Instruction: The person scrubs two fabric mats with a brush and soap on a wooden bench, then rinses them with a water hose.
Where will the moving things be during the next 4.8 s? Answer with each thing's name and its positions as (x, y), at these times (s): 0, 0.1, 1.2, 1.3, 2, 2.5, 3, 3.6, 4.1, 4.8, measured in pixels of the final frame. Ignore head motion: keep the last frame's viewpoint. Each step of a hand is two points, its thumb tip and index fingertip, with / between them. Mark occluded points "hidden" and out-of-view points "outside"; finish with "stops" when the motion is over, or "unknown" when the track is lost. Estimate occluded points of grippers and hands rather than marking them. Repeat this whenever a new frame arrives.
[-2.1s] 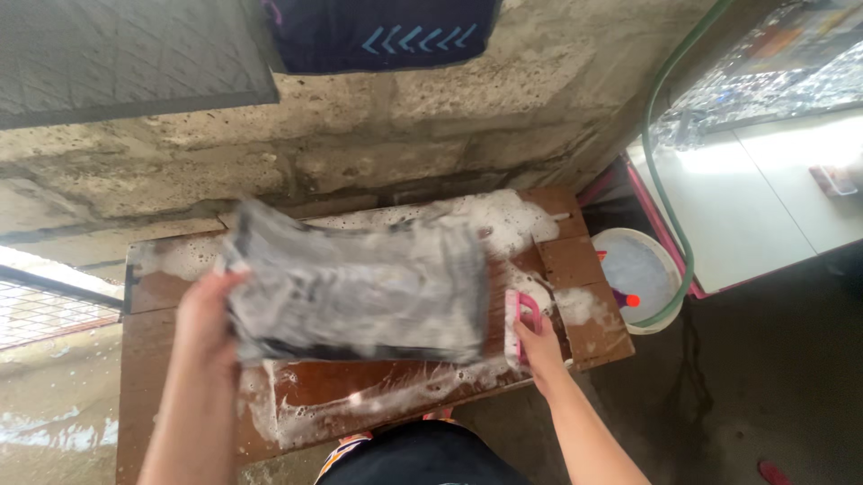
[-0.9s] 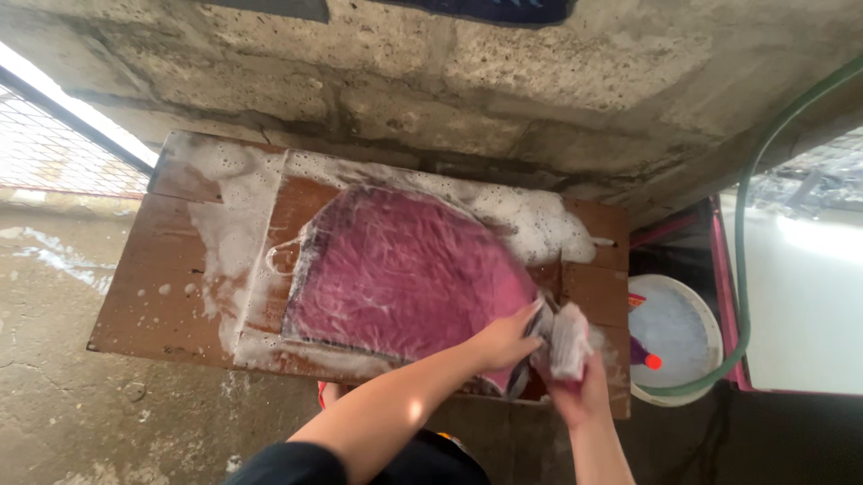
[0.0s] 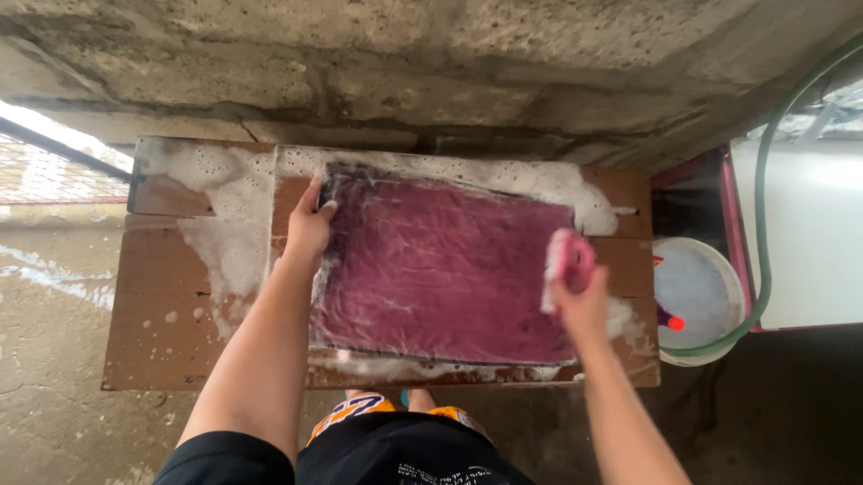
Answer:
pink scrub brush: (566, 268) (551, 282) (346, 311) (435, 306) (331, 187) (336, 149) (314, 198) (314, 205) (298, 285) (321, 196)
left hand: (337, 205)/(324, 182) (332, 209)/(317, 183) (308, 327)/(293, 324) (305, 325)/(291, 324) (299, 334)/(285, 334) (299, 343)/(290, 341) stops
right hand: (556, 280)/(580, 266) (537, 296)/(564, 275) (356, 326)/(367, 307) (420, 312)/(437, 290) (325, 215)/(340, 192) (331, 181)/(350, 150) (312, 211)/(325, 190) (314, 219)/(325, 200) (307, 296)/(311, 260) (318, 222)/(339, 200)

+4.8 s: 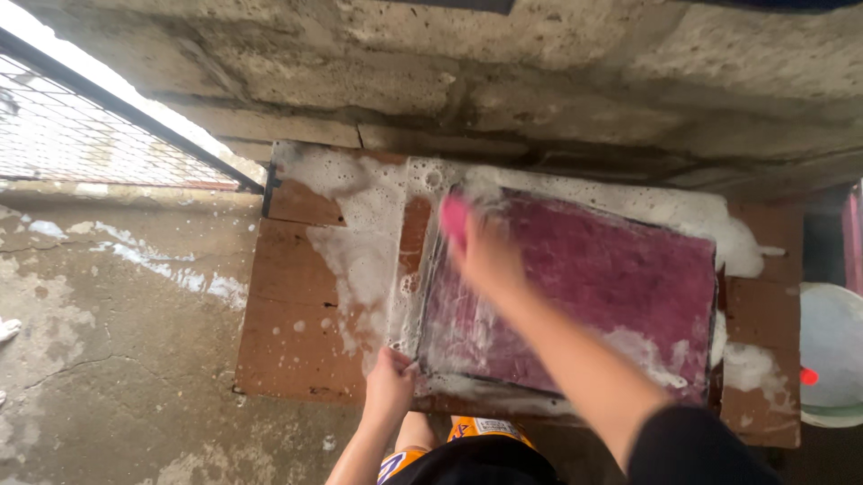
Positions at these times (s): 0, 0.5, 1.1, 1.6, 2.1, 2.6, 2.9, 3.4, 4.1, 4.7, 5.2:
pink scrub brush: (456, 222) (446, 293) (507, 227) (524, 271) (524, 312) (513, 324) (676, 256) (695, 312) (579, 340) (593, 359) (459, 369)
left hand: (414, 367)/(404, 364) (417, 364)/(406, 361) (444, 340)/(444, 299) (459, 329)/(457, 299) (494, 359)/(479, 291) (498, 362)/(479, 280) (497, 363)/(477, 286) (496, 358)/(478, 280) (441, 350)/(466, 297) (431, 368)/(456, 291) (427, 313)/(448, 292)
right hand: (453, 250)/(473, 227) (449, 310)/(463, 284) (506, 249)/(524, 239) (523, 283)/(544, 262) (529, 324)/(545, 304) (540, 316)/(549, 306) (659, 272)/(691, 266) (671, 314)/(689, 319) (566, 348)/(562, 358) (575, 368)/(610, 342) (474, 398)/(465, 363)

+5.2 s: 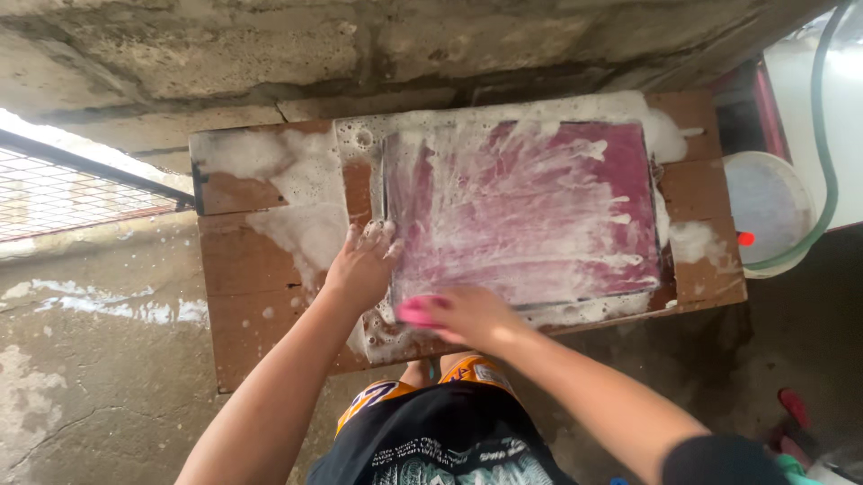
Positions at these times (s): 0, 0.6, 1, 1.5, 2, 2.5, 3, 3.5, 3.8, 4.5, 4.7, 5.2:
pink scrub brush: (422, 311) (373, 321) (453, 311) (478, 300) (456, 309) (423, 306) (387, 309) (375, 320) (542, 295) (584, 258) (572, 263) (652, 252)
left hand: (382, 267)/(399, 244) (388, 260)/(403, 238) (390, 274)/(400, 237) (388, 257)/(400, 234) (385, 257)/(399, 235) (392, 255)/(404, 233) (397, 266)/(404, 234) (399, 256)/(412, 232) (420, 294)/(412, 242) (470, 284)/(451, 238) (528, 307)/(505, 253) (528, 280)/(517, 244)
right hand: (442, 335)/(427, 304) (381, 333)/(375, 310) (456, 332)/(435, 299) (470, 322)/(463, 288) (466, 332)/(447, 296) (434, 326)/(416, 298) (395, 328)/(394, 304) (366, 319)/(373, 306) (544, 314)/(543, 277) (573, 270)/(594, 251) (577, 276)/(575, 267) (650, 264)/(651, 242)

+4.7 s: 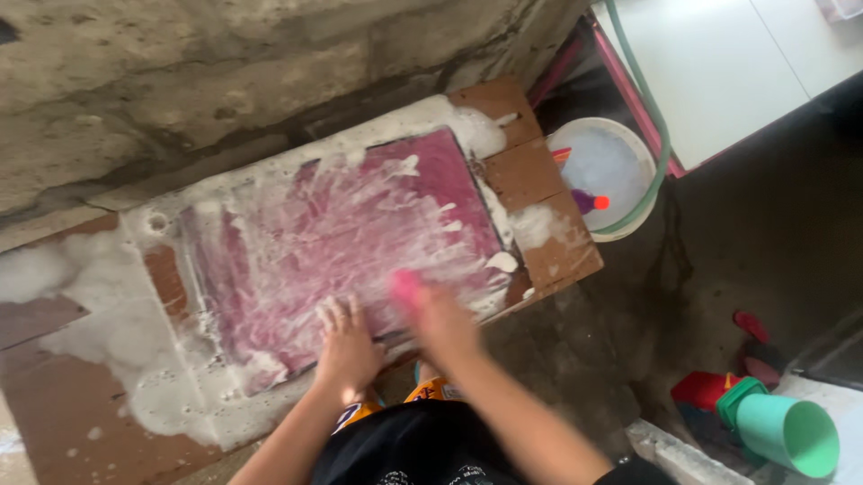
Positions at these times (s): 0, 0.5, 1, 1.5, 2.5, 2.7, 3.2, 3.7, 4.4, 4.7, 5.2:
pink scrub brush: (409, 292) (471, 264) (464, 269) (483, 228) (458, 213) (436, 110) (441, 177) (443, 244) (417, 211) (390, 149) (375, 140)
left hand: (383, 347)/(349, 297) (379, 318)/(359, 284) (394, 327)/(352, 282) (394, 329)/(353, 283) (483, 320)/(479, 293) (488, 328)/(484, 286) (492, 326)/(487, 291) (493, 320)/(486, 288) (493, 328)/(484, 307) (491, 325)/(484, 303) (493, 328)/(484, 312)
right hand: (413, 306)/(415, 295) (469, 278)/(472, 252) (464, 283)/(471, 265) (476, 242)/(494, 224) (458, 230)/(467, 196) (429, 126)/(448, 105) (441, 195)/(452, 164) (447, 259)/(446, 226) (415, 221)/(423, 199) (386, 166)/(399, 138) (377, 156)/(385, 124)

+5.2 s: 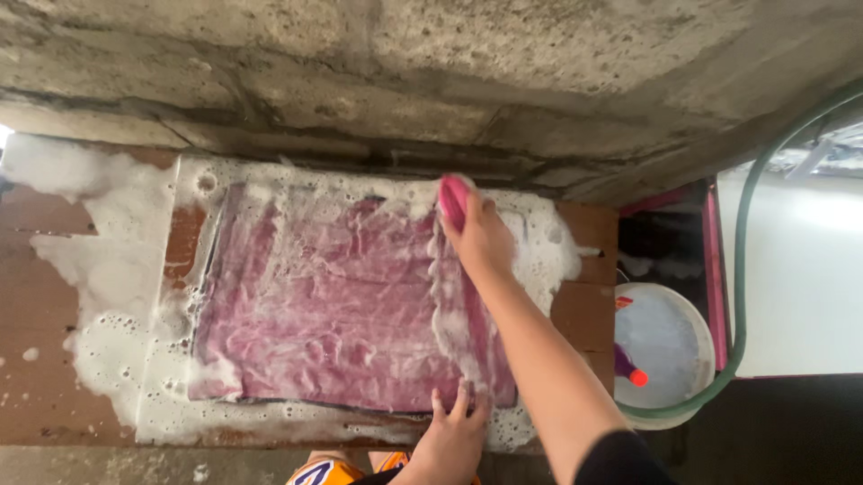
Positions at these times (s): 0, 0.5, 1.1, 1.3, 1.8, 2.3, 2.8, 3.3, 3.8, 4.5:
pink scrub brush: (453, 203) (455, 297) (444, 320) (445, 207) (412, 311) (396, 368) (396, 299) (458, 200) (474, 275) (510, 250)
left hand: (477, 443)/(475, 418) (480, 442)/(480, 411) (482, 445)/(486, 411) (482, 443)/(484, 412) (402, 442)/(406, 398) (401, 458)/(403, 408) (402, 450)/(410, 399) (406, 449)/(416, 400) (447, 447)/(461, 409) (463, 441)/(475, 401)
right hand: (447, 219)/(470, 192) (449, 312)/(467, 286) (445, 341)/(458, 305) (438, 233)/(462, 199) (420, 331)/(428, 292) (393, 388)/(408, 340) (398, 319)/(407, 278) (444, 222)/(474, 194) (466, 291)/(490, 272) (501, 261)/(526, 243)

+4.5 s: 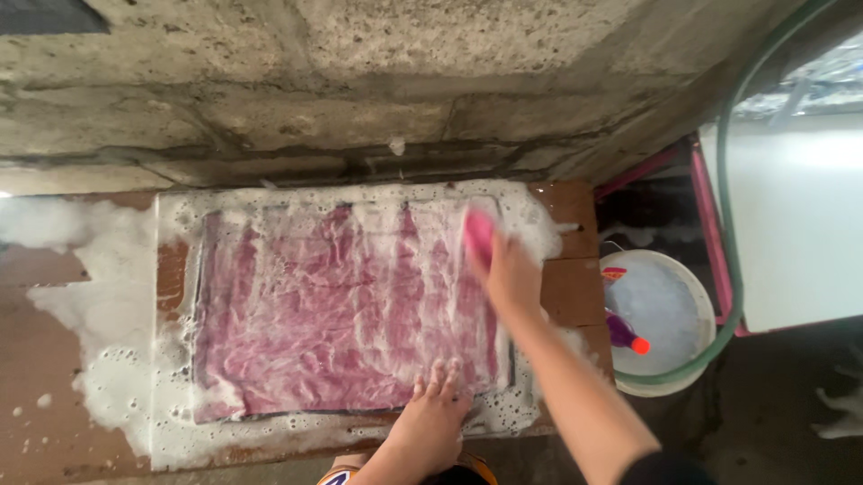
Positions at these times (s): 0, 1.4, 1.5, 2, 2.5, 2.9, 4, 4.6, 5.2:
pink scrub brush: (479, 237) (408, 192) (398, 225) (364, 200) (334, 289) (295, 358) (214, 229) (204, 239) (193, 210)
left hand: (454, 431)/(464, 390) (457, 439)/(472, 392) (457, 444)/(467, 397) (370, 454)/(382, 400) (316, 443)/(330, 407) (250, 436)/(266, 405) (229, 464)/(243, 419) (231, 472)/(239, 429) (225, 477)/(237, 441)
right hand: (471, 250)/(494, 229) (405, 215)/(420, 186) (400, 239)/(405, 208) (363, 220)/(380, 198) (332, 303)/(355, 278) (288, 361)/(312, 334) (208, 250)/(234, 251) (199, 260)/(228, 243) (179, 227)/(208, 205)

